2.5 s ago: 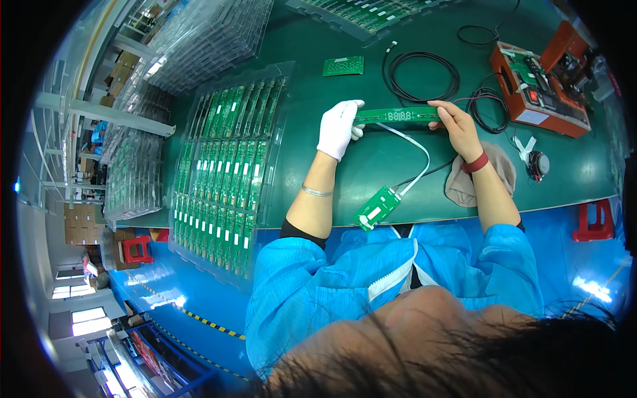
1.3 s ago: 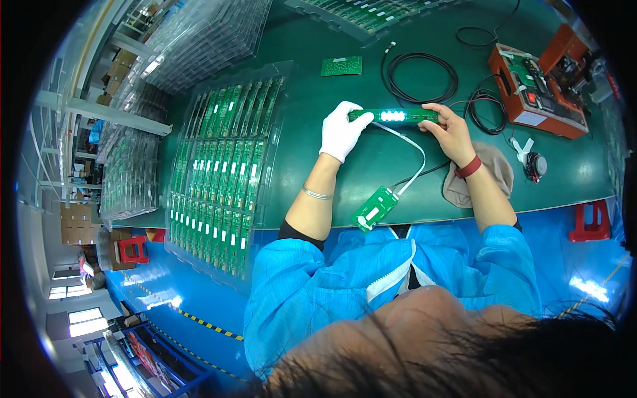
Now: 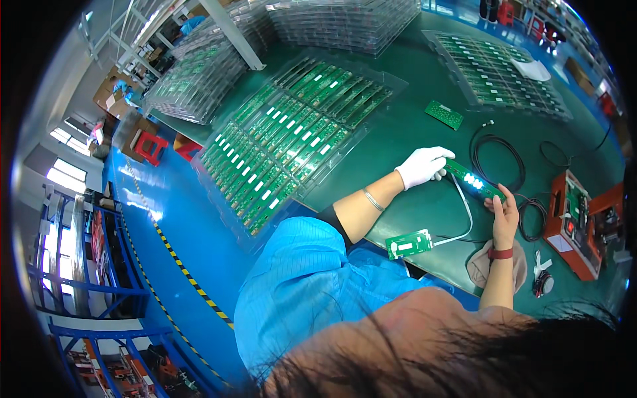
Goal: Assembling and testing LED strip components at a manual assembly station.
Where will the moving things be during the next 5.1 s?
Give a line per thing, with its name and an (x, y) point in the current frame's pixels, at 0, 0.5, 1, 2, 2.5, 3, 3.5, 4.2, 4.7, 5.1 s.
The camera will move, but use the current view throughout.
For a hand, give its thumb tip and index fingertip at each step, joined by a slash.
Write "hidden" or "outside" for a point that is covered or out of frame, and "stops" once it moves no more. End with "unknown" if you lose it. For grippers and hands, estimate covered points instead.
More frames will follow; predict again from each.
long green LED display board: (474, 182) (475, 182) (476, 181) (487, 175) (489, 174) (484, 182) (485, 167) stops

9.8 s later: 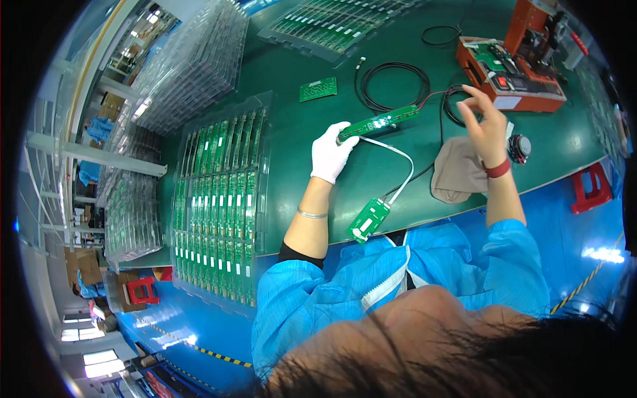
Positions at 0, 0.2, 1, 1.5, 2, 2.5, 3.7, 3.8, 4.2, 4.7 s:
long green LED display board: (379, 123) (378, 121) (382, 119) (384, 118) (370, 145) (371, 169) (339, 122) (335, 124) (352, 141) (339, 132)
white ribbon cable: (411, 161) (411, 161) (411, 161) (411, 161) (411, 161) (411, 161) (438, 191) (440, 194) stops
right hand: (462, 107)/(465, 88) (500, 125)/(506, 106) (520, 145)/(523, 129) (509, 107)/(512, 91) (479, 107)/(480, 88) (411, 152)/(401, 148) (360, 177)/(360, 180) (360, 180)/(359, 185) (363, 193)/(366, 198) (365, 182)/(365, 185)

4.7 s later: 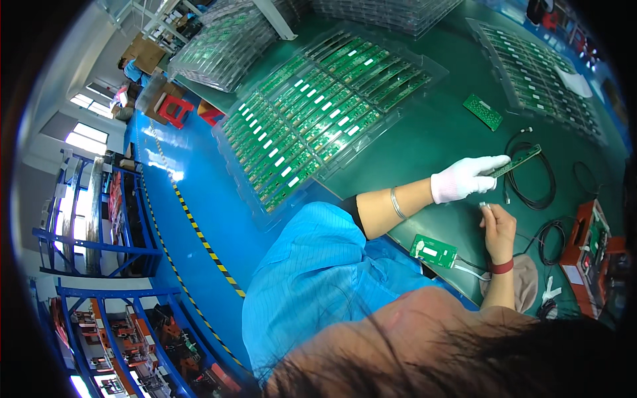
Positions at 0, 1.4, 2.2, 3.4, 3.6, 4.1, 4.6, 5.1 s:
long green LED display board: (514, 163) (287, 66) hidden hidden hidden hidden hidden hidden
long green LED display board: hidden hidden (322, 39) (534, 169) (538, 170) (539, 183) (539, 195) (517, 207)
white ribbon cable: (489, 271) (491, 207) (494, 214) (481, 264) (480, 265) (494, 244) stops
thin red and black power lead: (530, 242) (530, 242) (530, 242) (530, 242) (530, 242) (547, 194) (549, 194) hidden
left hand: (490, 186)/(504, 170) (280, 72)/(284, 72) (319, 46)/(321, 44) (528, 178)/(534, 160) (527, 182)/(534, 164) (525, 187)/(536, 178) (526, 196)/(535, 190) (494, 215)/(509, 202)
right hand: (485, 211)/(481, 212) (481, 188)/(476, 185) (489, 200)/(483, 196) (507, 207)/(503, 212) (506, 205)/(502, 208) (552, 199)/(544, 196) (558, 200)/(547, 195) (537, 219)/(534, 205)

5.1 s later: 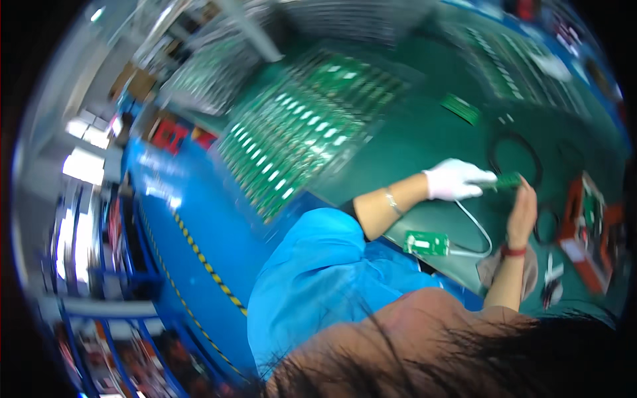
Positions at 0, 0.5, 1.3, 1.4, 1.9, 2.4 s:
long green LED display board: (499, 182) (484, 187) (501, 153) (507, 153) (510, 154) (502, 157)
left hand: (476, 192)/(489, 178) (456, 186)/(463, 172) (475, 151)/(477, 137) (482, 151)/(484, 136) (485, 151)/(489, 137) (474, 152)/(478, 138)
right hand: (521, 190)/(516, 178) (517, 191)/(512, 186) (565, 245)/(573, 240) (574, 245)/(582, 241) (584, 220)/(593, 215) (538, 186)/(544, 173)

